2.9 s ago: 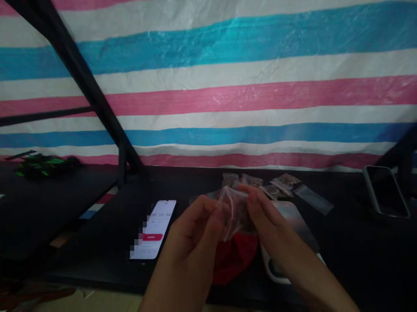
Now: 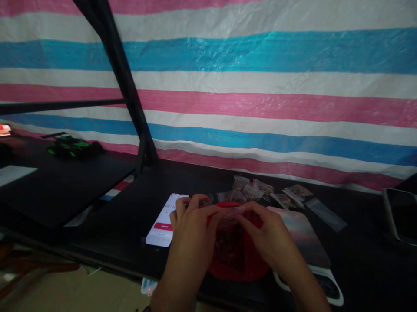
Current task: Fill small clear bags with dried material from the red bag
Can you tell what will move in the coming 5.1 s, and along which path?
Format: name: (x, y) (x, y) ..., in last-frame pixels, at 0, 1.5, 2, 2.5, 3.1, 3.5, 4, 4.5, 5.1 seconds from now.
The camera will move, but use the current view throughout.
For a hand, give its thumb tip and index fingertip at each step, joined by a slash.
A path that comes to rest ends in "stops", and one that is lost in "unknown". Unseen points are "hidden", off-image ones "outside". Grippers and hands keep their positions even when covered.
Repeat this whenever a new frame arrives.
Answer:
small clear zip bag: (229, 217) (324, 213) (342, 231) stops
small clear zip bag: (294, 196) (294, 196) (296, 196) (256, 204) (241, 209) (239, 202) (220, 209) stops
left hand: (214, 210)/(224, 213) (201, 208)/(198, 200) (222, 204)/(219, 207) (264, 205)/(264, 213) (245, 211)/(242, 226) (234, 210)/(234, 221) (208, 214)/(218, 218) (213, 210)/(225, 207) (217, 212)/(228, 209)
right hand: (236, 216)/(232, 217) (337, 223)/(337, 217) (294, 195)/(293, 195) (252, 216)/(259, 222) (243, 215)/(247, 228) (242, 197)/(245, 203) (227, 203)/(233, 194) (225, 215)/(221, 197) (227, 210)/(229, 191)

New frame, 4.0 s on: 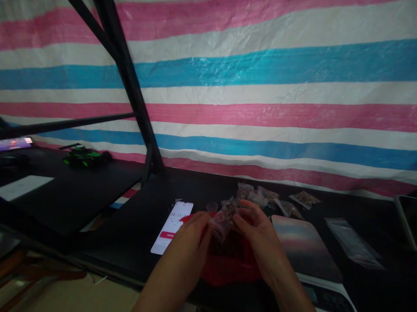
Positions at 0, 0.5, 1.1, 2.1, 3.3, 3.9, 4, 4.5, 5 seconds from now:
small clear zip bag: (225, 219) (228, 221) (227, 221) (230, 224) hidden (350, 238) stops
small clear zip bag: (288, 209) (288, 209) (288, 209) (288, 209) (288, 209) (281, 203) (279, 201) (272, 201) (239, 220)
left hand: (214, 224)/(224, 227) (219, 219)/(230, 216) (222, 222)/(233, 218) (223, 219)/(236, 216) (201, 211)/(199, 210) (209, 211)/(206, 212) (208, 211)/(205, 212) (254, 219)/(250, 224) (244, 221)/(236, 244)
right hand: (232, 213)/(237, 202) (230, 225)/(226, 207) (232, 219)/(234, 200) (235, 227)/(228, 225) unknown

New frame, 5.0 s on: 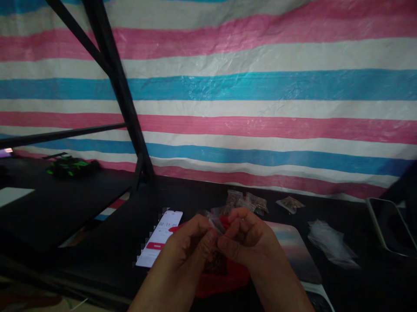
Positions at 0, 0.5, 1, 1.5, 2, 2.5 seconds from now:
small clear zip bag: (215, 225) (213, 222) (217, 222) (211, 228) (207, 231) (207, 228)
left hand: (223, 226)/(216, 250) (214, 220)/(209, 235) (201, 237)/(212, 217) (210, 223)/(220, 216) (208, 224)/(220, 221) (207, 228)/(218, 226)
right hand: (212, 243)/(226, 222) (227, 217)/(228, 205) (219, 227)/(219, 213) (224, 220)/(222, 210) (218, 224)/(220, 212) (218, 220)/(219, 213)

